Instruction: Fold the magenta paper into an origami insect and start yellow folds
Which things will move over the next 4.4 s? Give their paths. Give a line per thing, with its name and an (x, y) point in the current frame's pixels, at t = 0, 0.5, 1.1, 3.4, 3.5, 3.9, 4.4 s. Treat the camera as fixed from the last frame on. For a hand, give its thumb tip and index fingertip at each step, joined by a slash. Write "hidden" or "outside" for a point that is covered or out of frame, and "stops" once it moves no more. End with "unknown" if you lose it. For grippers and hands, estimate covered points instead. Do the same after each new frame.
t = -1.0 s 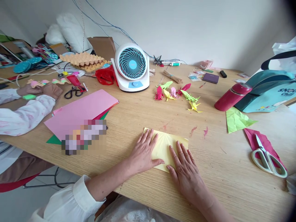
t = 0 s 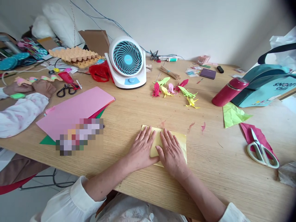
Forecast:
yellow creased paper sheet: (160, 147) (160, 147) (160, 147) (160, 147) (160, 147) (163, 149) (159, 163)
left hand: (160, 157)/(155, 132) (144, 152)/(143, 134) (171, 155)/(169, 136) unknown
right hand: (158, 147)/(161, 133) (166, 149)/(171, 135) (166, 149)/(170, 135) unknown

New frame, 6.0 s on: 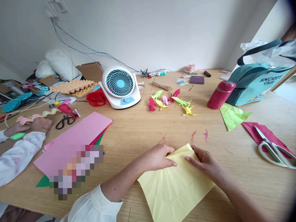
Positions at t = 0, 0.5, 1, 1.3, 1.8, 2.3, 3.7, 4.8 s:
yellow creased paper sheet: (175, 184) (176, 188) (176, 191) (176, 191) (174, 191) (176, 192) (165, 174) (172, 163)
left hand: (176, 165)/(171, 163) (179, 163)/(167, 163) (180, 165)/(165, 161) (179, 165)/(164, 161) (181, 157)/(170, 164) (180, 160)/(172, 166) (171, 141)/(161, 147) (167, 134)/(159, 141)
right hand: (185, 157)/(183, 154) (187, 154)/(189, 158) (187, 156)/(189, 160) (187, 156)/(189, 159) (187, 157)/(190, 160) (187, 157)/(189, 161) (187, 156)/(191, 163) (203, 143)/(203, 152)

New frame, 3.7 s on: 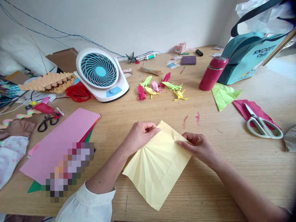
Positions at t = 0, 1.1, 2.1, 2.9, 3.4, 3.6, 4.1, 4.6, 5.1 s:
yellow creased paper sheet: (158, 162) (164, 151) (168, 144) (161, 169) (169, 153) (176, 140) (183, 136) (180, 134) (178, 134)
left hand: (161, 129)/(151, 137) (156, 122)/(148, 131) (152, 119)/(146, 129) (165, 134)/(153, 140) (162, 138)/(154, 143) (151, 127)/(148, 132) (152, 123)/(146, 130) (148, 119)/(140, 129) (147, 118)/(141, 128)
right hand: (178, 143)/(182, 148) (193, 127)/(194, 136) (177, 139)/(174, 135) (170, 131)/(169, 124) (186, 122)/(188, 125) (205, 115)/(208, 117) (219, 115)/(223, 117) (214, 114)/(218, 115) (212, 115)/(214, 117)

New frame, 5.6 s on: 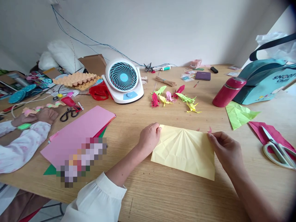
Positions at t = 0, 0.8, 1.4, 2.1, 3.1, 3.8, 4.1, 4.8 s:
yellow creased paper sheet: (184, 152) (178, 161) stops
left hand: (159, 128)/(158, 134) (159, 142)/(162, 142) (160, 148)/(171, 146) (168, 151)/(174, 143) (175, 140)/(179, 141) (182, 144)/(191, 149) stops
right hand: (207, 135)/(208, 140) (195, 143)/(197, 146) (195, 146)/(192, 150) (186, 145)/(189, 146) (184, 156)/(192, 149) (187, 157)/(191, 145) (186, 157)/(189, 138) (175, 180)/(161, 163)

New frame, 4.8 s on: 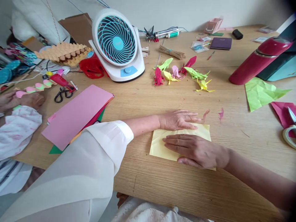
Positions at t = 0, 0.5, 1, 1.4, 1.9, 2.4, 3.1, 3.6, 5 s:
left hand: (189, 129)/(196, 131) (190, 129)/(197, 130) (189, 128)/(197, 131) (190, 128)/(197, 131) (189, 128)/(196, 131) (188, 127)/(197, 130) (188, 128)/(196, 130) (189, 128)/(196, 130) (195, 139)/(194, 129)
right hand: (179, 162)/(165, 146) (168, 172)/(155, 143) (165, 179)/(152, 148) (155, 209)/(138, 181) (152, 207)/(140, 167) (178, 188)/(160, 157) (185, 196)/(164, 166) (164, 165)/(153, 140) (192, 128)/(187, 116)

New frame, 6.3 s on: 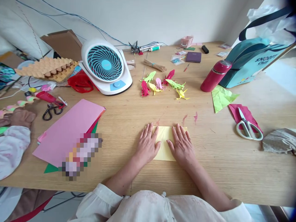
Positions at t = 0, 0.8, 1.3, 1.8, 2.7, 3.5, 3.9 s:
left hand: (160, 142)/(158, 127) (166, 145)/(165, 130) (162, 143)/(157, 128) (155, 138)/(148, 125) (144, 135)/(145, 128) (142, 134)/(145, 130) (169, 147)/(170, 134)
right hand: (168, 141)/(173, 127) (168, 145)/(171, 129) (169, 147)/(172, 131) (176, 144)/(180, 129) (176, 144)/(180, 128) (176, 143)/(180, 129) (178, 143)/(182, 129)

